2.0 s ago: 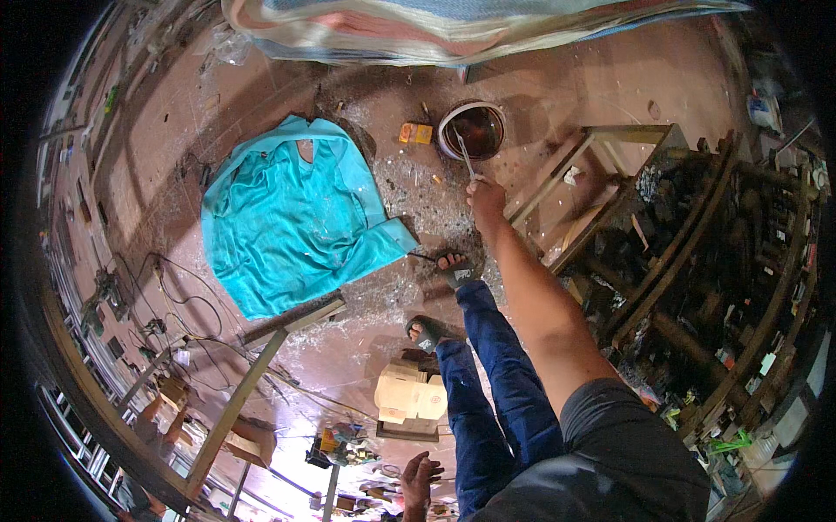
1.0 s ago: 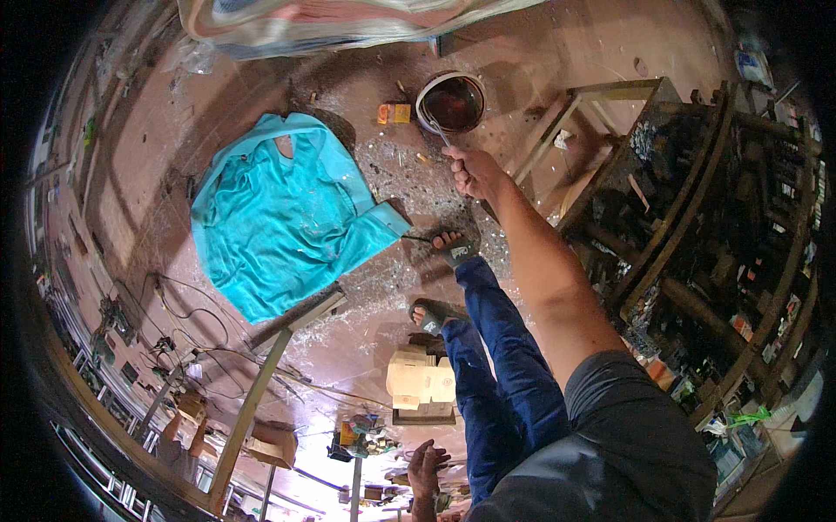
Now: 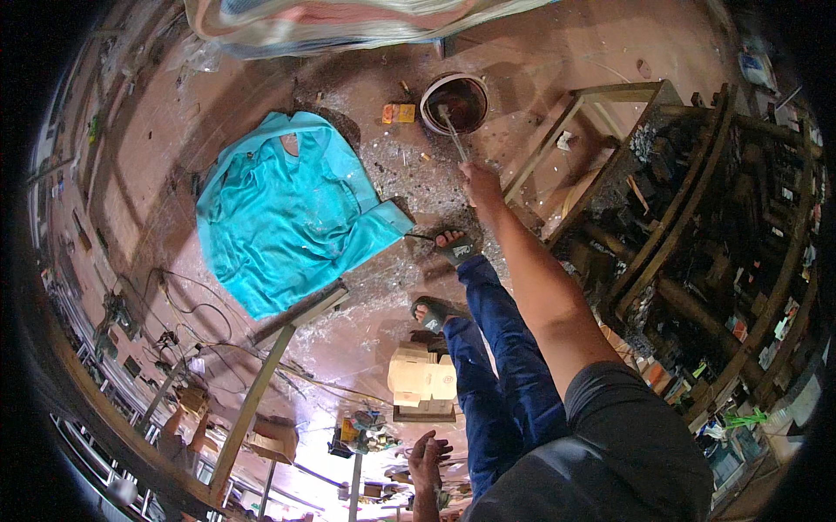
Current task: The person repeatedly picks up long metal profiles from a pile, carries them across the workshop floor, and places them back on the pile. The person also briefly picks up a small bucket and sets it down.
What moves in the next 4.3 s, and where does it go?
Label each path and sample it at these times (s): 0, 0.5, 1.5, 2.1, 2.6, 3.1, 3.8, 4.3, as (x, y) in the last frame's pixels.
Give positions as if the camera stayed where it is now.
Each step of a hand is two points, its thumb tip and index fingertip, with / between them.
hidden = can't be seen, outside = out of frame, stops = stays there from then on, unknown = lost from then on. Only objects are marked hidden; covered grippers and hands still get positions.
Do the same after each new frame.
long-handled thin brush: (456, 138) (468, 146) (534, 360) (677, 345) (687, 351) (684, 364) (675, 386) (673, 382)
left hand: (431, 441)/(434, 433) (433, 445)/(436, 436) (456, 482)/(457, 474) (490, 475)/(493, 466) (498, 475)/(500, 468) (508, 473)/(508, 463) (502, 474)/(503, 465) (498, 473)/(499, 465)
right hand: (459, 164)/(454, 168) (472, 173)/(465, 173) (554, 387)/(544, 382) (673, 373)/(665, 379) (686, 369)/(682, 375) (679, 384)/(671, 384) (674, 396)/(662, 406) (669, 396)/(657, 400)

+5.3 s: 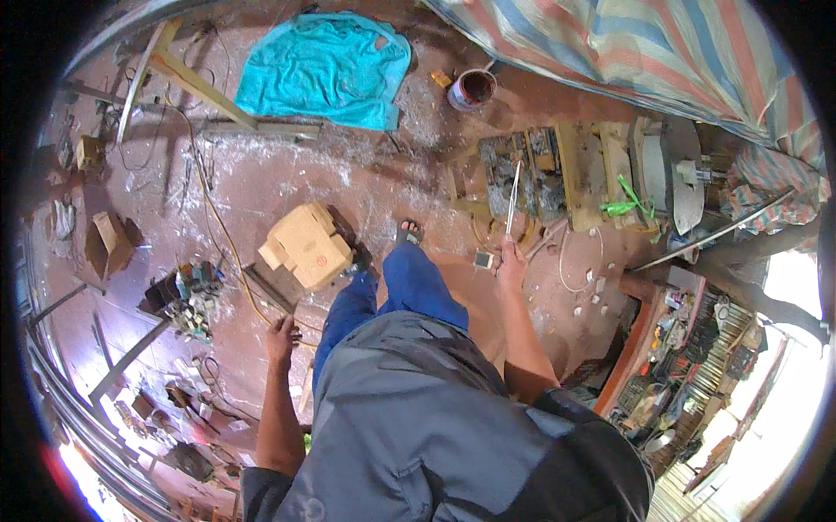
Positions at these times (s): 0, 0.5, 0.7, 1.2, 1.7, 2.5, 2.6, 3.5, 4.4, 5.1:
long-handled thin brush: (513, 200) (477, 104) (477, 101) hidden hidden hidden hidden hidden hidden hidden
left hand: (291, 317)/(294, 320) (303, 308)/(304, 314) (320, 264)/(318, 270) (305, 264)/(304, 267) (289, 322)/(287, 322) (402, 268)/(398, 269) (417, 274)/(411, 272) (350, 323)/(348, 322) (333, 393)/(335, 390) (294, 449)/(299, 444)
right hand: (508, 235)/(498, 245) (470, 115)/(467, 119) (475, 104)/(472, 104) (416, 131)/(410, 137) (469, 271)/(467, 274) (536, 307)/(531, 306) (537, 311)/(532, 311) (516, 314)/(514, 315) (421, 205)/(426, 216) (251, 331)/(259, 328)

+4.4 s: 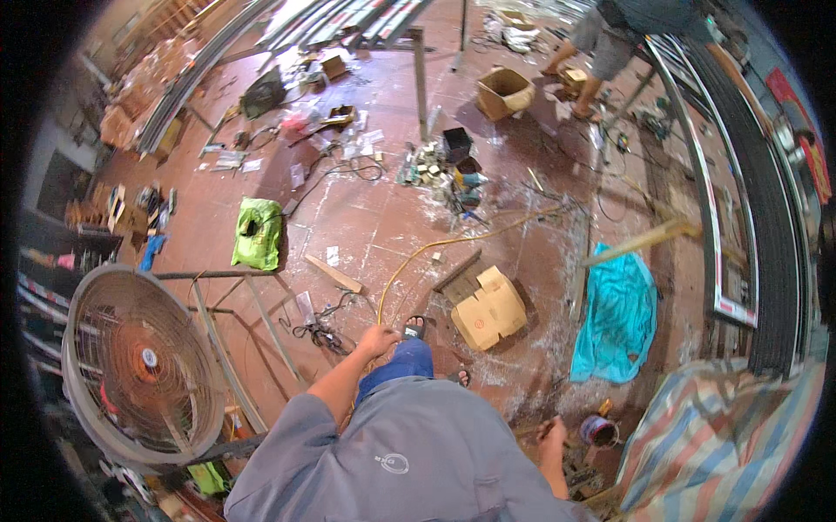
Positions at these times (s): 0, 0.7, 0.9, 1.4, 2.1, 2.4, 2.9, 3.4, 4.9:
long dark metal profile with white and red film: hidden (341, 1) (341, 1) (341, 1) outside outside outside (310, 9) (400, 63)
left hand: (400, 336)/(394, 335) (312, 258)/(314, 264) (307, 226)/(308, 232) (288, 158)/(287, 167) (330, 39)/(323, 40) (326, 36)/(314, 28) (310, 56)/(301, 46) (263, 111)/(255, 99) (271, 148)/(277, 134)
right hand: (556, 416)/(549, 421) (462, 262)/(461, 270) (441, 226)/(442, 235) (382, 121)/(384, 128) (401, 177)/(393, 181) (391, 179)/(384, 183) (435, 162)/(428, 165) (349, 119)/(353, 125) (354, 50)/(362, 55)

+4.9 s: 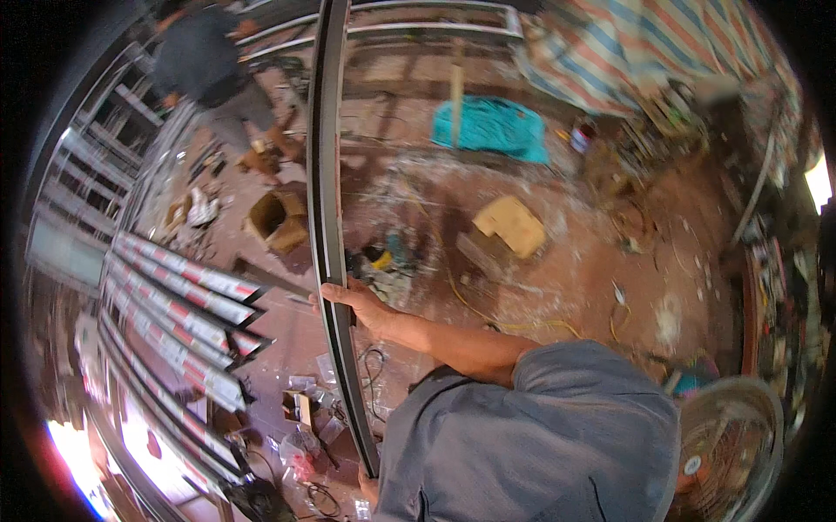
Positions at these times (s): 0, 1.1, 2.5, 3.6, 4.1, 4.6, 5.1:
long dark metal profile with white and red film: (329, 248) (527, 80) (621, 183) (650, 181) stops
left hand: (387, 463)/(363, 459) (484, 252)/(475, 238) (546, 301)/(530, 309) (615, 297)/(594, 312) stops
right hand: (323, 290)/(317, 292) (549, 149)/(557, 128) (613, 175)/(614, 181) (643, 170)/(645, 176) stops

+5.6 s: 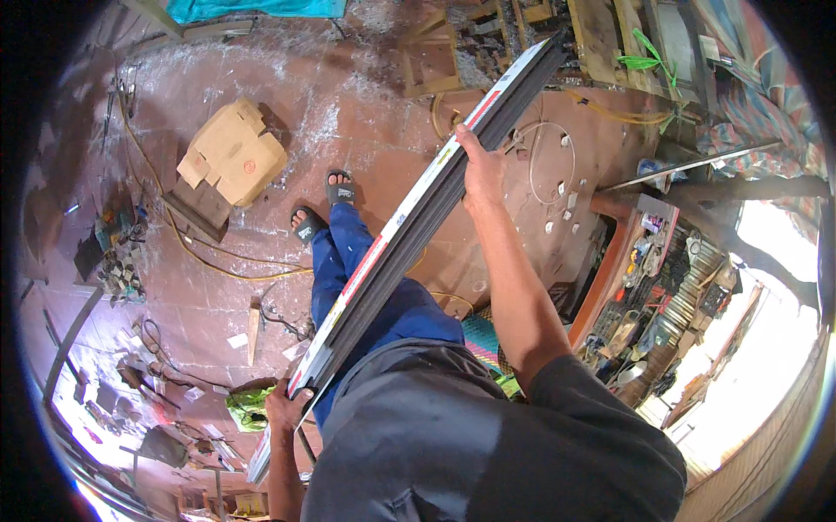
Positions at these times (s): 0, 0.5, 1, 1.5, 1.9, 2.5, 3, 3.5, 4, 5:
long dark metal profile with white and red film: (392, 252) (387, 244) (384, 247) (394, 235) (394, 221) (392, 221) (389, 224) (377, 239) (377, 235) hidden
left hand: (313, 390)/(293, 387) (318, 370)/(293, 369) (319, 366)/(295, 368) (315, 363)/(294, 365) (312, 361)/(291, 361) (309, 359)/(288, 362) (310, 358)/(289, 362) (314, 355)/(293, 363) (307, 355)/(287, 360) outside/(107, 483)
right hand: (463, 126)/(468, 125) (481, 99)/(481, 104) (483, 96)/(482, 102) (479, 97)/(492, 100) (478, 98)/(486, 103) (482, 90)/(484, 102) (478, 93)/(479, 107) (477, 93)/(480, 113) (470, 92)/(475, 112) (226, 321)/(214, 256)

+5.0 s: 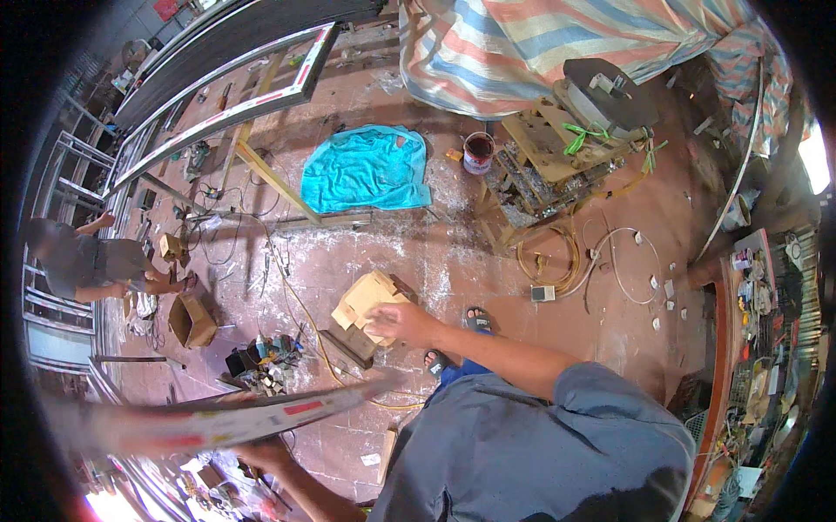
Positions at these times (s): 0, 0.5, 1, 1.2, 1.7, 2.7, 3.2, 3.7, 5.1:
long dark metal profile with white and red film: (222, 423) (394, 329) (458, 357) (465, 354) (472, 347) (482, 341) (479, 344) (480, 334) (490, 305)
left hand: (230, 430)/(232, 398) (301, 493)/(300, 463) (355, 515)/(364, 488) (367, 505)/(377, 476) (374, 500)/(385, 470) (385, 497)/(397, 467) (378, 497)/(391, 465) (378, 489)/(394, 459) (416, 416)/(416, 432)
right hand: (370, 329)/(368, 313) (418, 253)/(419, 259) (491, 255)/(497, 259) (500, 243)/(507, 247) (506, 238)/(511, 242) (511, 231)/(515, 235) (516, 228)/(517, 234) (513, 221)/(515, 226) (514, 220)/(507, 234)

